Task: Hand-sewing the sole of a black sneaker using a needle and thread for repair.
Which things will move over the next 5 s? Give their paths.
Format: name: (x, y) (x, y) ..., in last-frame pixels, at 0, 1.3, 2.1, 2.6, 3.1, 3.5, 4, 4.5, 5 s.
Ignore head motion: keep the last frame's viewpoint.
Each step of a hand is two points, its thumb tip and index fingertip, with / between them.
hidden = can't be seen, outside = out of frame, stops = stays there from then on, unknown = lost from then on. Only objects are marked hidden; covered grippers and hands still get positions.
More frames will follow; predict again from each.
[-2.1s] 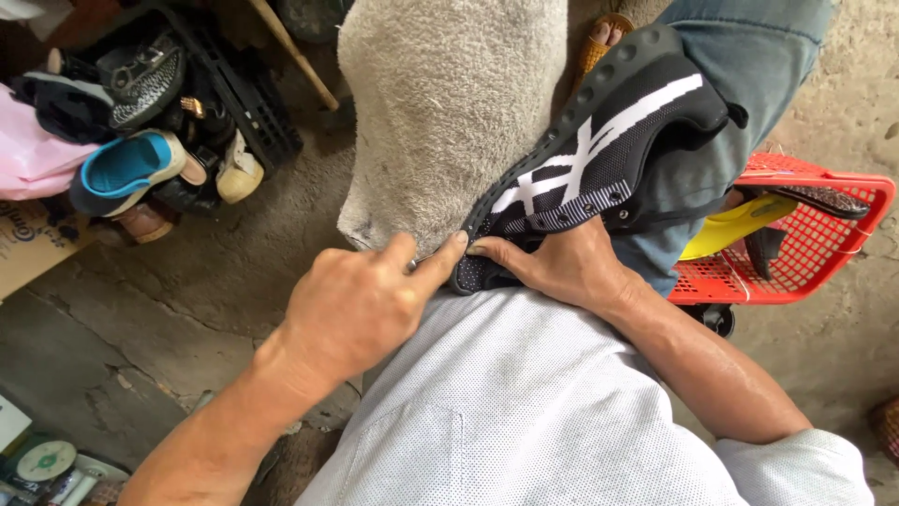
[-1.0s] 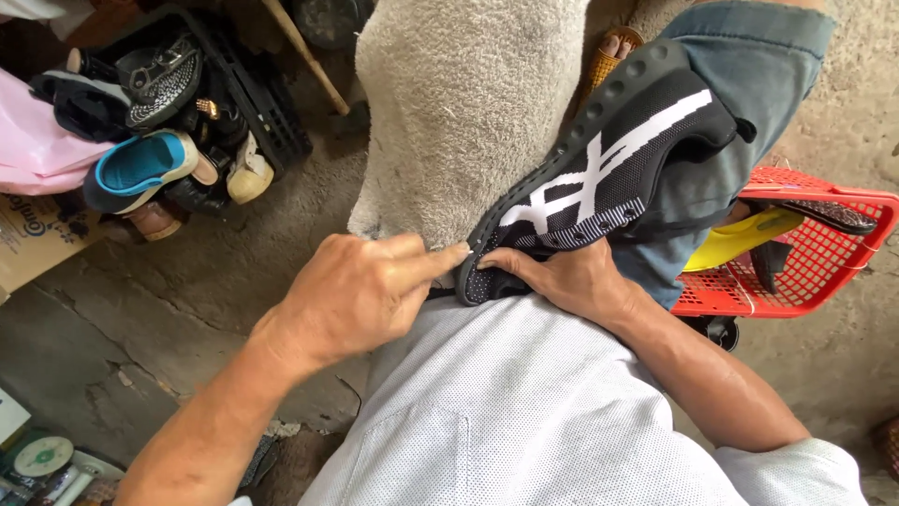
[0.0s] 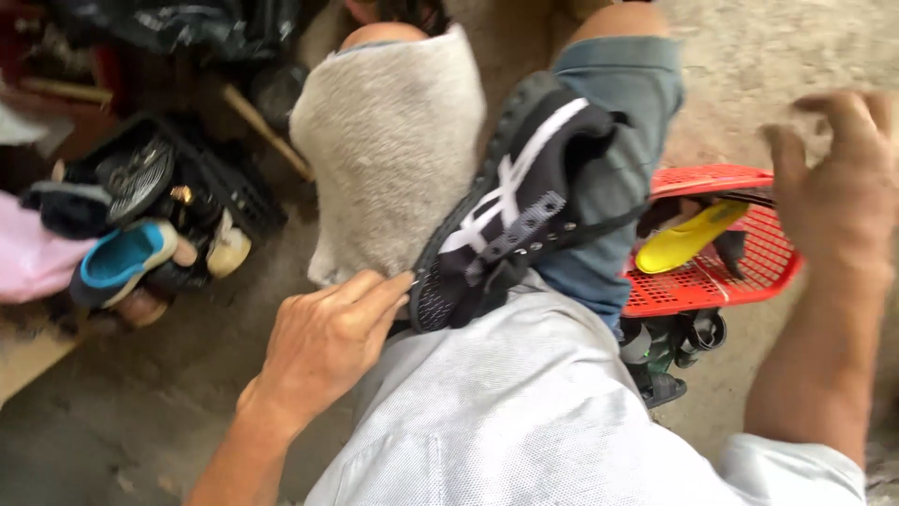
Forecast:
black sneaker with white stripes: (513, 204) (517, 211) (533, 205) (529, 197) (524, 196) (536, 193) (489, 202) (522, 192) (530, 193)
sewing awl with wooden handle: hidden hidden hidden hidden (360, 283) (294, 314) (337, 301) (327, 370) (225, 465)
black thread: hidden hidden hidden hidden hidden (368, 282) (389, 272) (344, 314) (335, 318)
left hand: (395, 304)/(409, 279) (397, 306)/(408, 284) (407, 296)/(425, 277) (401, 284)/(414, 284) (396, 303)/(325, 294) (343, 335)/(281, 340) (356, 297)/(362, 272) (370, 370)/(360, 377) (299, 405)/(246, 462)
right hand: (779, 128)/(795, 111) (700, 295)/(689, 316) (487, 232)/(492, 229) (515, 250)/(517, 244) (513, 236)/(516, 231) (557, 239)/(570, 250) (493, 272)/(508, 229) (424, 321)/(401, 269) (413, 300)/(411, 261)

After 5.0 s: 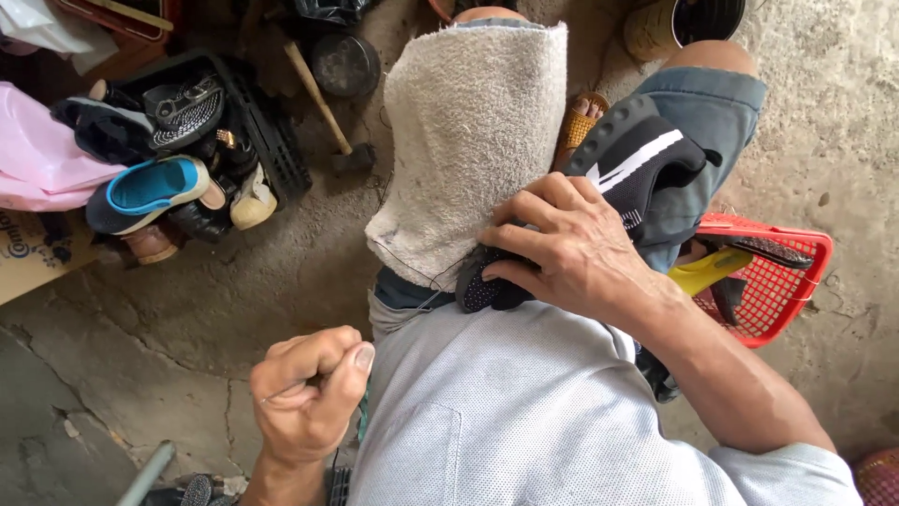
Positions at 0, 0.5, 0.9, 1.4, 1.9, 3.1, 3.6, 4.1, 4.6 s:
black sneaker with white stripes: (611, 190) (586, 200) (585, 198) (586, 195) (589, 196) (588, 198) (588, 192) stops
sewing awl with wooden handle: (292, 391) (313, 305) (316, 368) (454, 291) (317, 334) (430, 289) (442, 292) (453, 295) (463, 315)
black thread: (414, 270) (419, 276) (420, 275) (455, 256) (434, 269) (457, 265) (441, 261) (425, 256) (411, 252)
left hand: (368, 347)/(310, 392) (340, 267)/(330, 264) (370, 354)/(392, 335) (457, 281)/(456, 245) (365, 348)/(355, 350) (460, 275)/(454, 252) (365, 282)/(365, 276) (454, 271)/(472, 260) (468, 284)/(478, 279)
right hand: (480, 270)/(482, 233) (670, 197)/(662, 184) (621, 246)/(628, 239) (774, 160)/(772, 182) (602, 236)/(626, 235) (623, 247)/(621, 239) (605, 229)/(619, 239) (594, 232)/(602, 224) (628, 225)/(643, 237)

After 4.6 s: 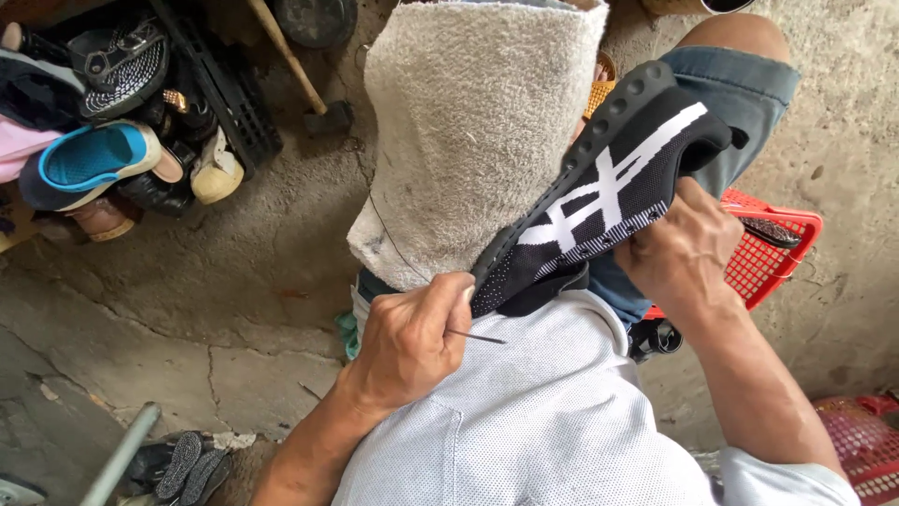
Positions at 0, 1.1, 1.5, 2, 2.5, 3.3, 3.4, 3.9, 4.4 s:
black sneaker with white stripes: (601, 190) (615, 290) (585, 255) (593, 235) (601, 219) (596, 213) stops
sewing awl with wooden handle: (457, 333) (411, 340) (417, 311) (379, 286) (424, 291) (426, 280) (430, 277) (442, 264) hidden
left hand: (463, 299)/(473, 292) (462, 347)/(462, 309) (466, 306)/(461, 269) (391, 284)/(394, 247) (395, 317)/(433, 286) (385, 314)/(430, 278) (387, 312)/(433, 272) (400, 298)/(447, 262) (412, 283)/(465, 256)
right hand: (632, 222)/(647, 236) (540, 297)/(530, 299) (494, 286)/(490, 264) (489, 286)/(497, 268) (493, 281)/(511, 271) (483, 276)/(508, 248) (481, 273)/(504, 247) (474, 266)/(502, 243) (472, 265)/(502, 250)

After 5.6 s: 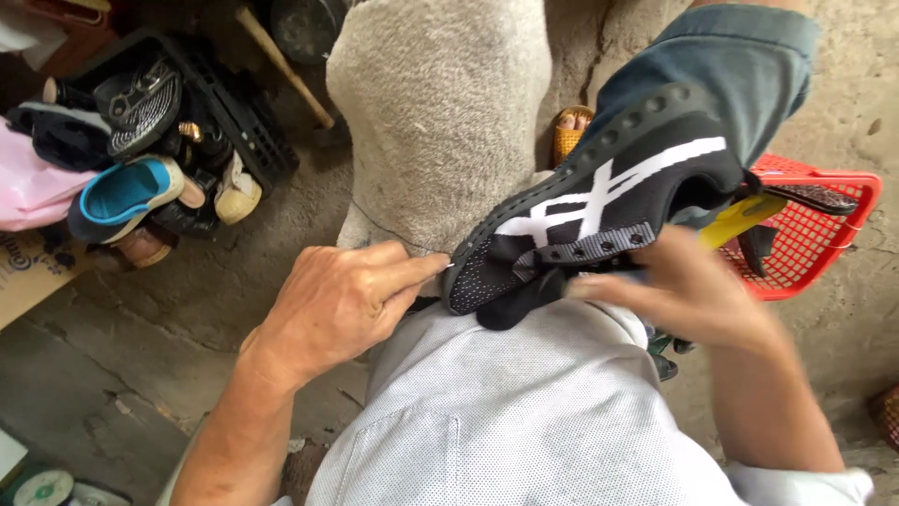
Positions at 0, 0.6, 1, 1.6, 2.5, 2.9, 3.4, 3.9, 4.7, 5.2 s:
black sneaker with white stripes: (590, 204) (593, 215) (593, 215) (596, 208) (598, 202) (583, 201) (589, 190) (630, 186) (613, 196) (624, 197)
sewing awl with wooden handle: (438, 268) (439, 268) (436, 275) (434, 274) (438, 268) (440, 265) (412, 259) (391, 281) (387, 296) (438, 270)
black thread: hidden (414, 248) (408, 259) (393, 235) (402, 219) (373, 222) (394, 230) (405, 246) (397, 252) (397, 252)
left hand: (427, 284)/(446, 260) (419, 282)/(441, 262) (423, 288)/(444, 265) (422, 288)/(443, 264) (421, 292)/(453, 272) (439, 269)/(427, 274) (434, 267)/(379, 271) (392, 301)/(385, 269) (386, 320)/(371, 314) (444, 284)/(419, 285)
right hand: (575, 295)/(559, 252) (637, 272)/(643, 253) (706, 311)/(689, 302) (578, 251)/(558, 236) (573, 177)/(565, 171) (564, 201)/(557, 193) (593, 257)/(590, 244) (490, 327)/(478, 265) (456, 283)/(460, 250) (459, 283)/(466, 252)

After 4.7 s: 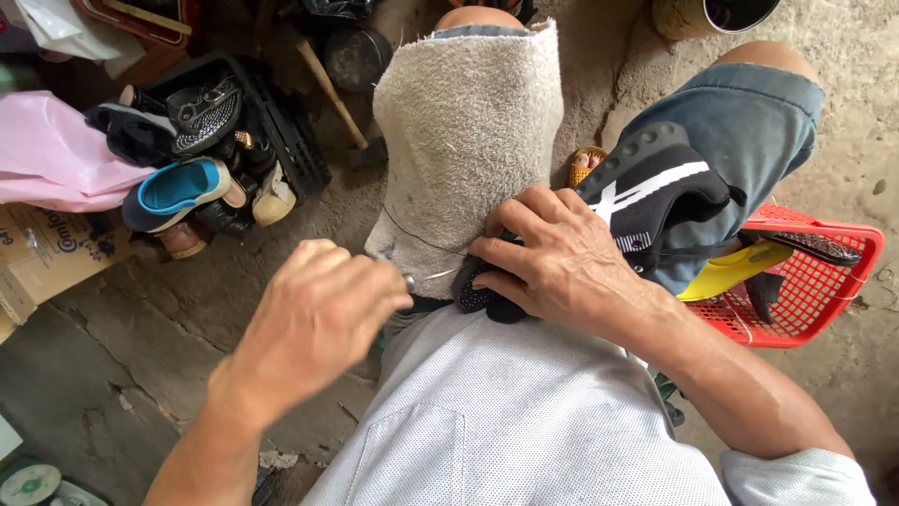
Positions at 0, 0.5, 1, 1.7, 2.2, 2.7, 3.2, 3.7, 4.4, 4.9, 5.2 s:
sewing awl with wooden handle: (410, 281) (456, 269) (446, 266) (402, 274) (445, 270) (446, 268) (408, 270) (423, 269) (417, 276) (455, 265) (452, 263)
left hand: (407, 303)/(395, 296) (460, 282)/(438, 281) (459, 286)/(419, 277) (403, 270)/(402, 274) (425, 284)/(440, 275) (459, 282)/(414, 277) (399, 284)/(393, 273) (416, 287)/(435, 256) (408, 296)/(424, 260) (460, 275)/(431, 274) (463, 273)/(418, 268)

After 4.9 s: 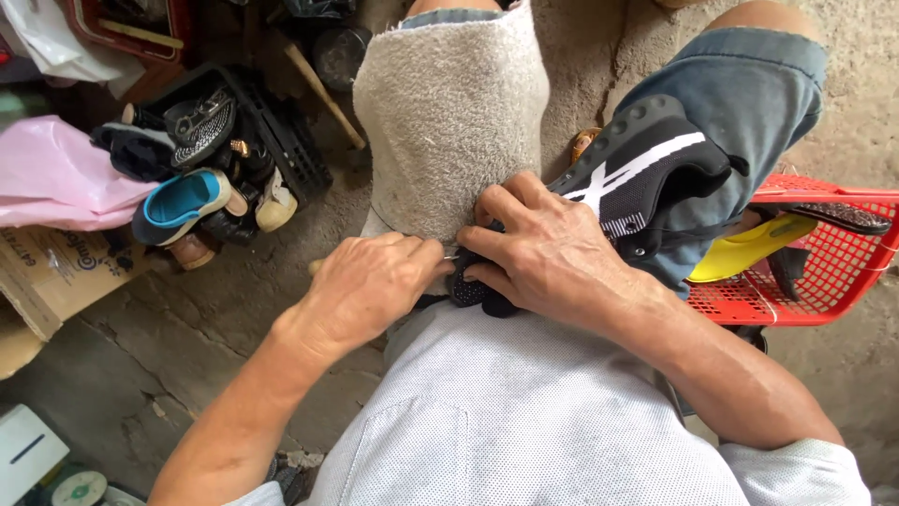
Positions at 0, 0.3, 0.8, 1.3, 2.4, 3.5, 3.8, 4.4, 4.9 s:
black sneaker with white stripes: (612, 188) (610, 184) (617, 179) (593, 203) (585, 189) (581, 195) (588, 194) stops
sewing awl with wooden handle: (442, 259) (440, 256) (439, 262) (449, 262) hidden (367, 270) (398, 257) (419, 289) (406, 278)
black thread: (393, 229) (393, 229) (393, 229) (393, 229) (393, 229) (388, 222) (433, 236) (389, 236) (450, 248)
left hand: (448, 269)/(419, 269) (452, 266)/(406, 264) (404, 289)/(440, 252) (399, 286)/(449, 257) (440, 255)/(451, 262) (399, 283)/(365, 285) (424, 247)/(423, 224) (427, 266)/(430, 258) (423, 262)/(426, 260)
right hand: (465, 269)/(475, 241) (465, 270)/(470, 236) (473, 274)/(468, 235) (573, 292)/(585, 265) (514, 268)/(505, 254) (624, 228)/(656, 226) (650, 250)/(660, 248) outside outside

